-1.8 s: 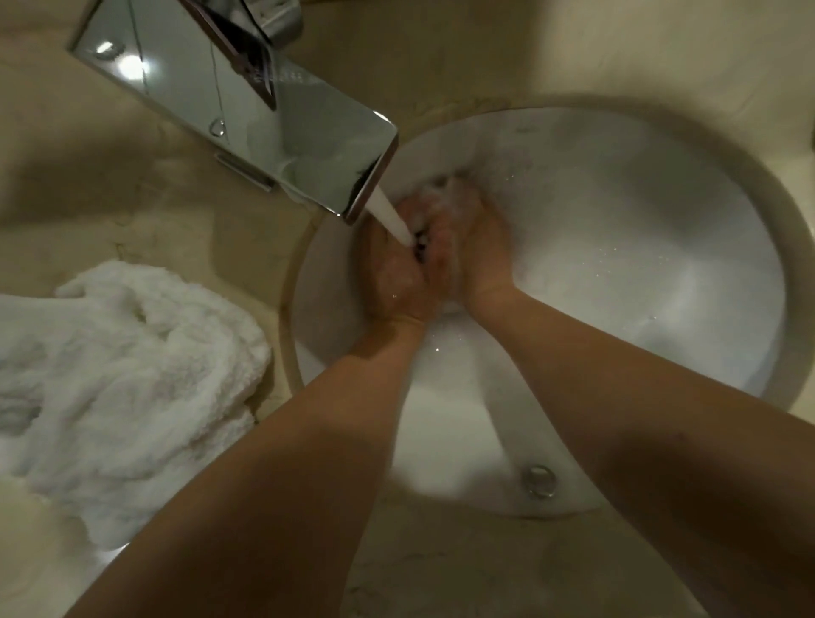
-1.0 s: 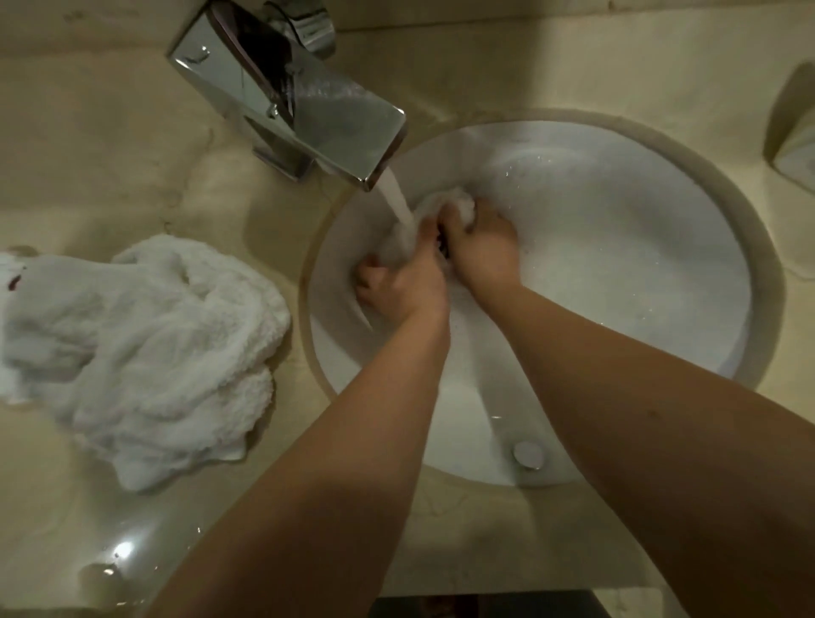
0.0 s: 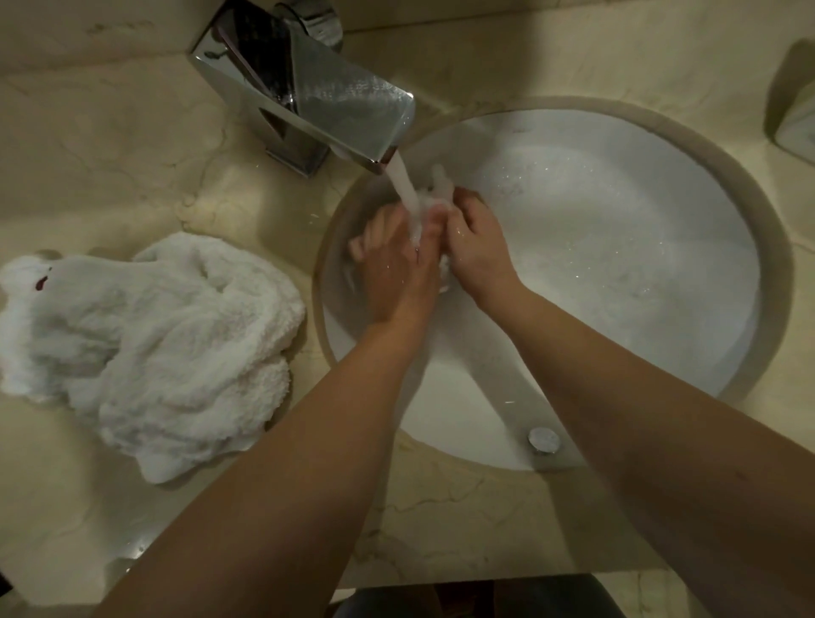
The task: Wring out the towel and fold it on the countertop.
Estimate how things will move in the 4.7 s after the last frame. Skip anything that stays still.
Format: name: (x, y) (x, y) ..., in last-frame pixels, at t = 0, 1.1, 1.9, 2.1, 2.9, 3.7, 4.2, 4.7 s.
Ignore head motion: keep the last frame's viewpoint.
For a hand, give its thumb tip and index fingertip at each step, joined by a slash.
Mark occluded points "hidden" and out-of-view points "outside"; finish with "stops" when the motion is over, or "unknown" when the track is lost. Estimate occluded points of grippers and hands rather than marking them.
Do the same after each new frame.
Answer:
small white cloth with black flower design: (428, 229) (440, 220) (428, 232) (419, 211) (434, 244) (439, 229) (433, 227) (427, 225)
left hand: (433, 205)/(414, 209) (430, 190)/(425, 202) (417, 195)/(398, 237) (413, 187)/(381, 197) (411, 214)/(416, 213) (446, 213)/(415, 208) unknown
right hand: (442, 200)/(432, 197) (451, 194)/(449, 204) (447, 194)/(441, 209) (447, 159)/(443, 169) (443, 203)/(425, 190) (441, 198)/(443, 217) unknown

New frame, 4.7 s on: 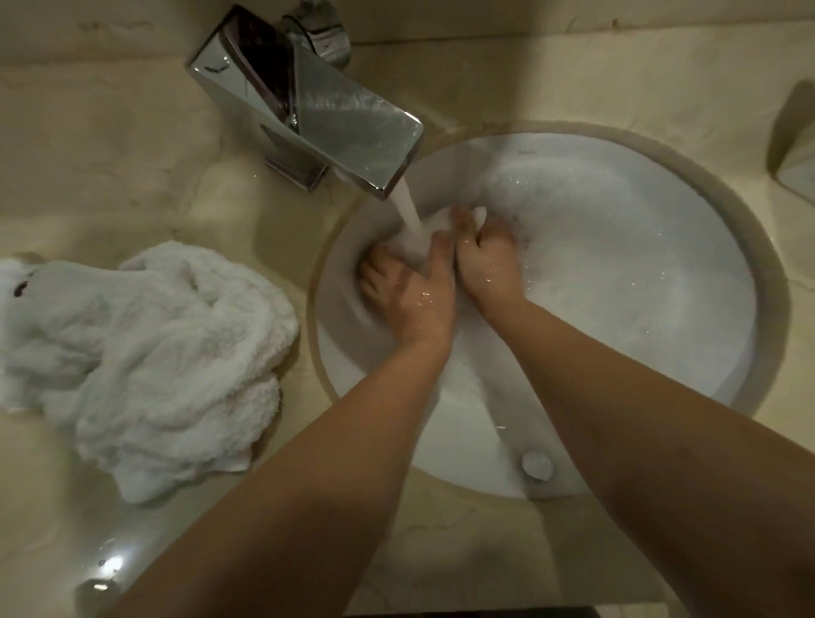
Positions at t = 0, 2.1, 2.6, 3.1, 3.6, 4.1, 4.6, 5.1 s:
small white cloth with black flower design: (427, 242) (442, 232) (433, 243) (416, 241) (439, 260) (440, 249) (449, 234) (447, 224)
right hand: (460, 207)/(455, 234) (440, 219)/(441, 229) (457, 214)/(456, 228) (449, 212)/(444, 211) (460, 227)/(441, 213) (432, 207)/(433, 206) (453, 223)/(462, 216) (466, 197)/(455, 209)

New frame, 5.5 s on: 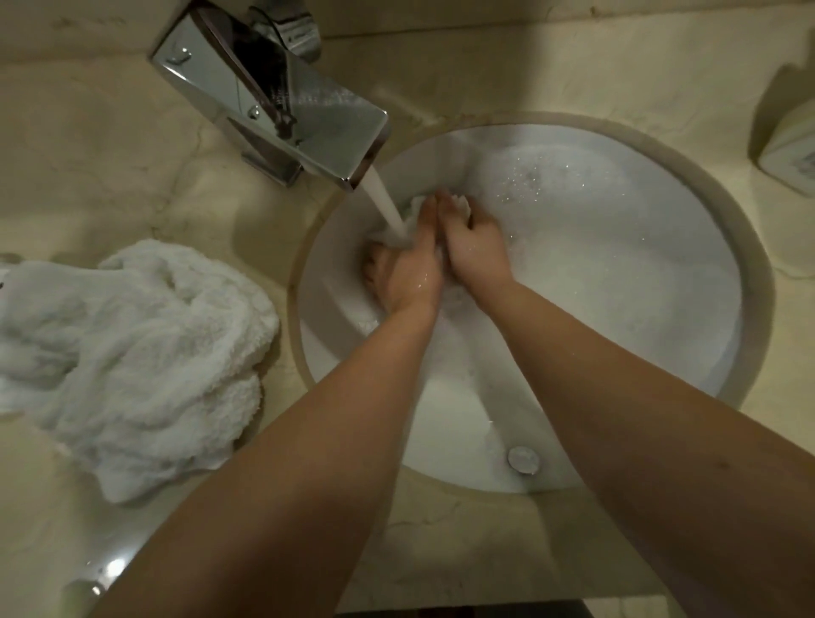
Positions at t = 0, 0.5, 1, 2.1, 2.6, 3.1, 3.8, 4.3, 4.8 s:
small white cloth with black flower design: (423, 229) (422, 236) (408, 249) (417, 233) (413, 234) (408, 236) (404, 237) (419, 242) (426, 235)
left hand: (432, 197)/(390, 238) (415, 204)/(419, 198) (402, 230)/(398, 225) (408, 221)/(406, 214) unknown
right hand: (439, 193)/(436, 214) (438, 196)/(439, 190) (418, 205)/(409, 194) (408, 205)/(413, 203) unknown

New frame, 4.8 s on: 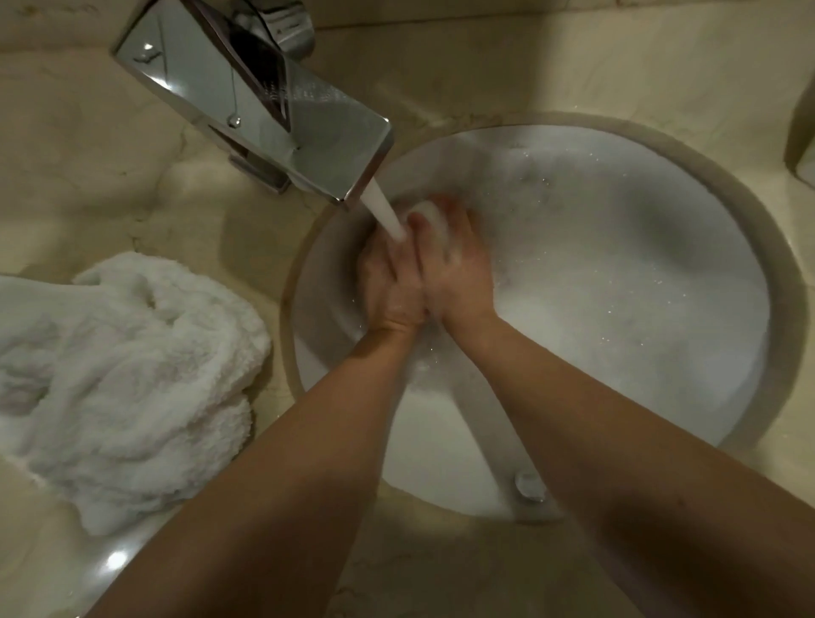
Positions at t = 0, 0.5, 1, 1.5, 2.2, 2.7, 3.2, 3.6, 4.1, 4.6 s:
small white cloth with black flower design: (430, 242) (432, 226) (421, 231) (412, 240) (419, 262) (432, 258) (440, 240) (435, 226) (417, 245) (413, 255)
left hand: (384, 226)/(400, 221) (411, 201)/(407, 206) (433, 215)/(387, 233) (447, 222)/(386, 234) (437, 241)/(413, 234) (419, 215)/(432, 237) (422, 211)/(420, 212) (420, 213)/(416, 213) (433, 227)/(396, 257) (420, 225)/(395, 232)
right hand: (399, 223)/(419, 207) (457, 210)/(448, 206) (447, 203)/(446, 209) (445, 215)/(445, 223) (450, 212)/(435, 210) (438, 200)/(433, 215) (435, 202)/(443, 201) (463, 194)/(447, 200) (450, 209)/(448, 225) (452, 220)/(431, 221)

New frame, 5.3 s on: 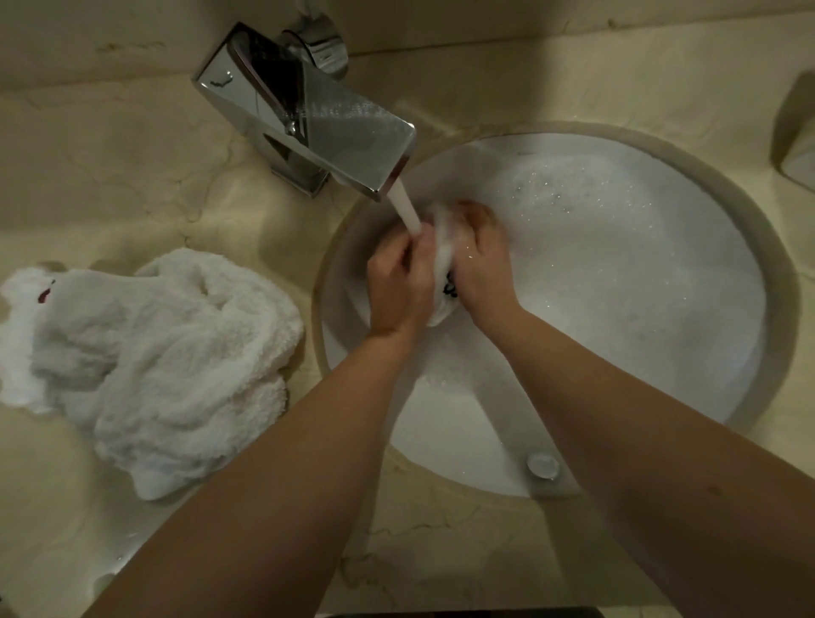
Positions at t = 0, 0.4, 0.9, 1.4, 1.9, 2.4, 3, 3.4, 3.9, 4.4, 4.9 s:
small white cloth with black flower design: (438, 261) (439, 261) (443, 232) (444, 228) (441, 244) (427, 244) (443, 254) (432, 254) (437, 247) (446, 235) (428, 230)
left hand: (424, 229)/(439, 237) (419, 228)/(429, 223) (430, 217)/(437, 217) (435, 204)/(445, 213) (439, 220)/(409, 254) (421, 206)/(402, 217) (436, 207)/(414, 206) (412, 224)/(417, 227) (422, 220)/(410, 243) (422, 194)/(430, 213) (438, 210)/(395, 261)
right hand: (455, 217)/(444, 217) (425, 213)/(429, 217) (446, 217)/(446, 229) (452, 207)/(448, 213) (463, 217)/(466, 230) (444, 203)/(447, 216) (463, 215)/(456, 222) (433, 212)/(419, 217) (432, 215)/(426, 226) (447, 193)/(443, 212) (449, 204)/(446, 209)

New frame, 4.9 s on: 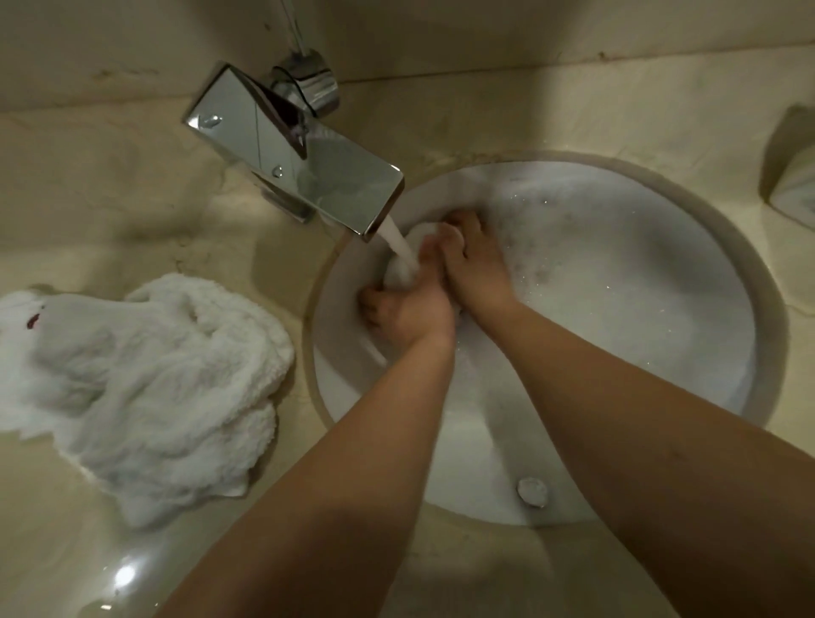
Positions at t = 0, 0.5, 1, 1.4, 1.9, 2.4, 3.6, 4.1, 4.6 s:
small white cloth with black flower design: (420, 252) (421, 274) (423, 279) (430, 270) (433, 253) (437, 251) (425, 274) (436, 271) (439, 259)
left hand: (430, 234)/(388, 282) (387, 249)/(391, 278) (386, 257)/(410, 261) (406, 246)/(416, 258) (432, 248)/(408, 242) (428, 229)/(427, 237) (421, 257)/(408, 253) (426, 253)/(426, 242) (432, 247)/(425, 248)
right hand: (442, 227)/(439, 231) (420, 242)/(435, 237) (406, 252)/(414, 247) (418, 250)/(433, 232) (441, 231)/(441, 244) (440, 233)/(440, 235) (445, 239)/(436, 232) (438, 237)/(436, 239) (449, 225)/(441, 231)

